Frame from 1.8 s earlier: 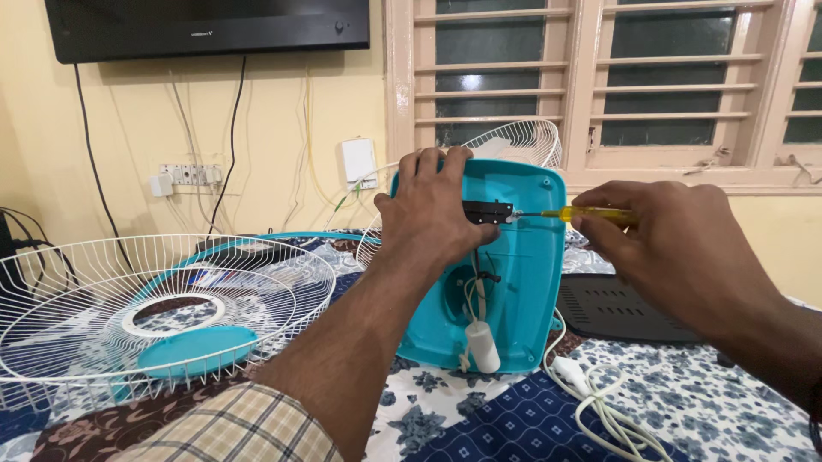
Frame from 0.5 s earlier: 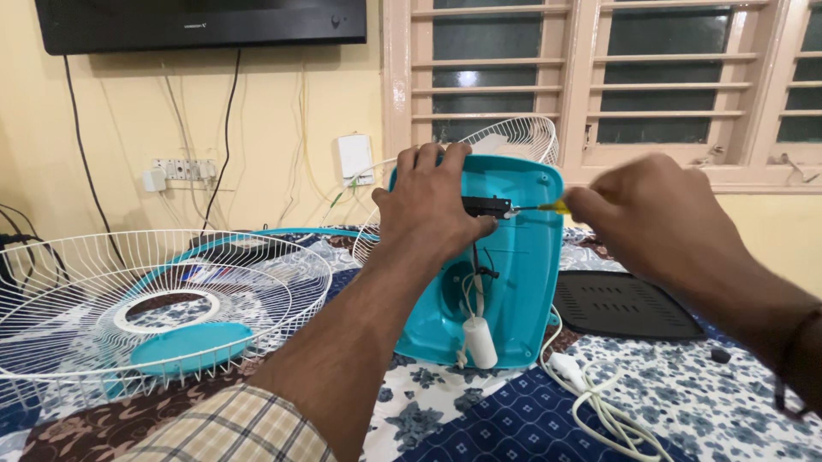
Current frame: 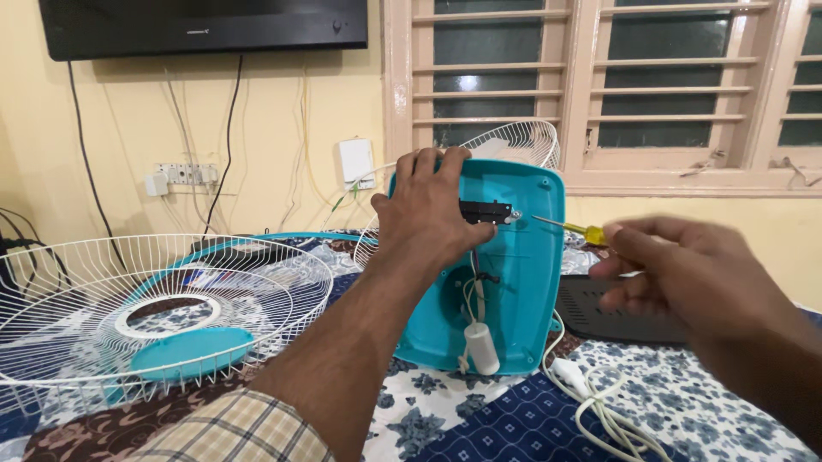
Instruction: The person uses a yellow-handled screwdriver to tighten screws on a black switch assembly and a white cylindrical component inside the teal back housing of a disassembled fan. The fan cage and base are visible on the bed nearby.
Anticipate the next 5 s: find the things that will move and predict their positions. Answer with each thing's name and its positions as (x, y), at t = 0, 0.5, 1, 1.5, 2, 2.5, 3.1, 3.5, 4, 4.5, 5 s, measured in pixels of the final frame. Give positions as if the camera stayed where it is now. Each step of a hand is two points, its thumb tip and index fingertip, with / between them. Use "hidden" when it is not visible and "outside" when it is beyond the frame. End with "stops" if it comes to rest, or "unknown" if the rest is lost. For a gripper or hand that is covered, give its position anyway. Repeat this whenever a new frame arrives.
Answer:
yellow-handled screwdriver: (592, 234) (573, 217) (568, 207) (559, 199) (567, 222) (591, 228) (570, 216) (570, 217) (571, 218) (562, 211) (558, 243)
right hand: (623, 233)/(606, 248) (587, 236)/(582, 217) (586, 211)/(571, 194) (578, 195)/(580, 199) (583, 217)/(582, 246) (613, 233)/(603, 249) (579, 233)/(585, 211) (583, 232)/(587, 210) (585, 224)/(591, 214) (559, 206)/(581, 224) (581, 240)/(554, 269)

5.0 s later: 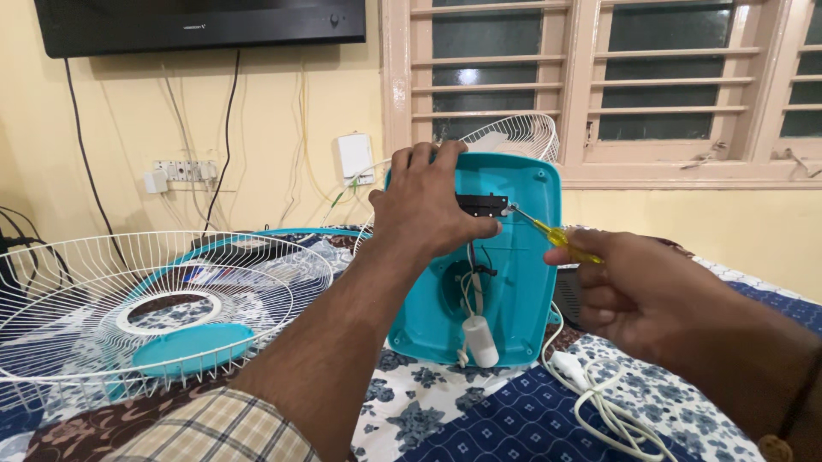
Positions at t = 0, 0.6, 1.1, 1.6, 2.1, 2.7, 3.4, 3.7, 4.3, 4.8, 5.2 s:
yellow-handled screwdriver: (559, 237) (580, 206) (570, 207) (559, 194) (564, 199) (572, 243) (570, 208) (572, 204) (558, 191) (565, 204) (565, 230)
right hand: (582, 234)/(555, 263) (595, 224)/(596, 206) (578, 222)/(582, 202) (568, 194)/(565, 194) (551, 190)/(568, 197) (600, 235)/(575, 251) (602, 225)/(592, 210) (594, 217)/(586, 196) (596, 193)/(562, 181) (578, 191)/(590, 225) (580, 234)/(573, 258)

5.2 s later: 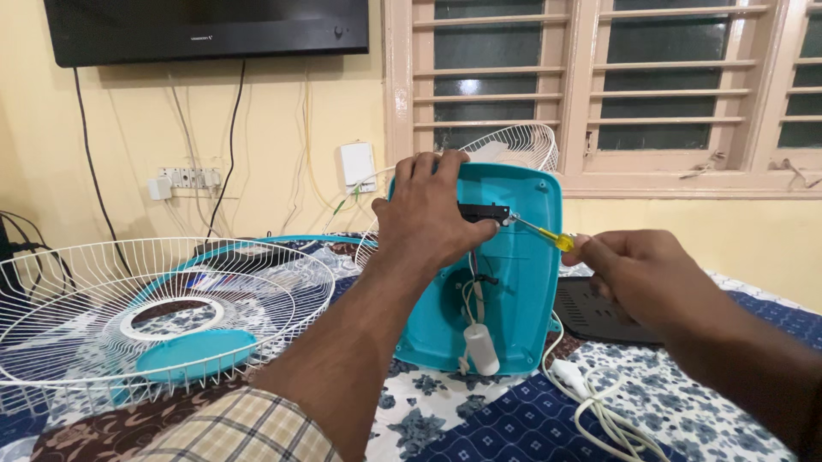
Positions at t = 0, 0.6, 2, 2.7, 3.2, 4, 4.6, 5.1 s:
yellow-handled screwdriver: (564, 241) (592, 230) (563, 210) (555, 214) (556, 241) (580, 213) (568, 215) (565, 215)
left hand: (494, 234)/(460, 159) (495, 214)/(454, 156) (498, 225)/(458, 166) (499, 235)/(455, 166) (489, 235)/(455, 164) (486, 238)/(460, 163) (495, 235)/(460, 167) (496, 238)/(458, 166)
right hand: (579, 246)/(571, 270) (612, 242)/(613, 244) (583, 218)/(575, 208) (562, 214)/(575, 216) (577, 243)/(563, 277) (597, 226)/(600, 206) (585, 227)/(582, 210) (582, 226)/(582, 213)

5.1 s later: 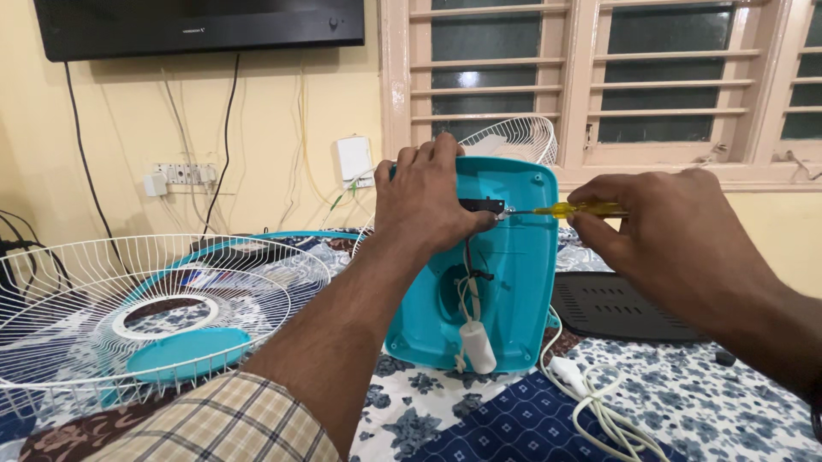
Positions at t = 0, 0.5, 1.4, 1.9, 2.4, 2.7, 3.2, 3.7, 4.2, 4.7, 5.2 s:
yellow-handled screwdriver: (565, 209) (566, 208) (564, 213) (558, 216) (553, 241) (561, 244) (585, 208) (568, 218) (569, 217) (564, 219) (549, 222)
right hand: (583, 220)/(583, 206) (586, 215)/(591, 205) (577, 213)/(586, 218) (568, 211)/(580, 238) (570, 243)/(558, 275) (576, 293)/(554, 272) (596, 223)/(601, 200) (578, 230)/(567, 215) (584, 227)/(580, 210) (578, 227)/(575, 211) (544, 227)/(555, 224)

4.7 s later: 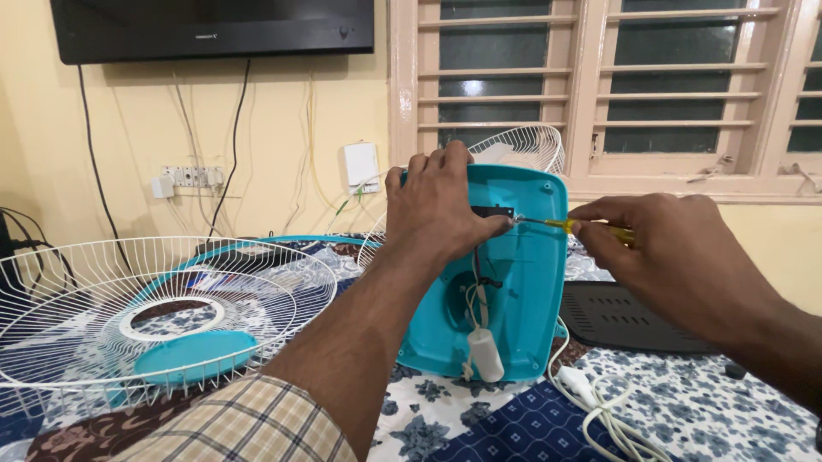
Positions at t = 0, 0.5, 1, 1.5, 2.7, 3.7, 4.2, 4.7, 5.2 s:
yellow-handled screwdriver: (573, 226) (558, 229) (562, 249) (556, 225) (578, 232) (565, 237) (558, 230) (547, 247) (575, 239)
left hand: (505, 230)/(462, 164) (506, 228)/(461, 164) (505, 231)/(463, 165) (508, 228)/(460, 164) (506, 232)/(462, 163) (505, 235)/(461, 166) (494, 241)/(466, 164) (473, 226)/(463, 161) (466, 229)/(464, 161)
right hand: (587, 234)/(584, 218) (553, 234)/(564, 231) (568, 263)/(572, 253) (559, 236)/(565, 235) (579, 242)/(585, 227) (570, 246)/(569, 233) (563, 231)/(562, 235) (554, 246)/(536, 254) (585, 237)/(580, 257)

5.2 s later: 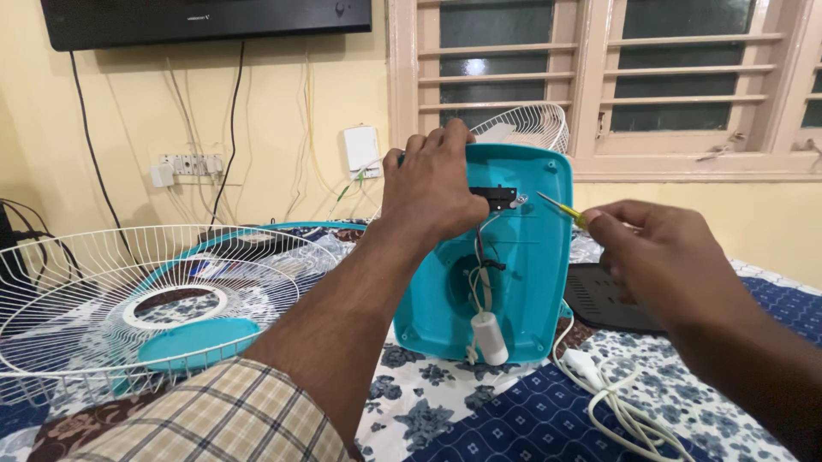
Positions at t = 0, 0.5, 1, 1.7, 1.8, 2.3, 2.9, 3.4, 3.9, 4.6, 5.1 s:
yellow-handled screwdriver: (582, 219) (575, 217) (576, 212) (567, 206) (561, 205) (563, 206) (568, 221) (577, 221) (575, 208) (569, 202) (566, 206)
left hand: (469, 212)/(466, 142) (467, 211)/(464, 145) (463, 214)/(463, 147) (483, 204)/(465, 141) (484, 204)/(463, 142) (482, 201)/(469, 146) (484, 200)/(469, 144) (482, 205)/(466, 147) (480, 206)/(466, 142) (469, 197)/(469, 144) (464, 198)/(469, 145)
right hand: (593, 217)/(586, 238) (582, 229)/(582, 216) (584, 231)/(585, 213) (578, 222)/(577, 210) (560, 222)/(554, 197) (570, 216)/(567, 212) (590, 216)/(572, 235) (600, 207)/(581, 225) (574, 223)/(572, 205) (556, 213)/(548, 193) (560, 204)/(565, 204)

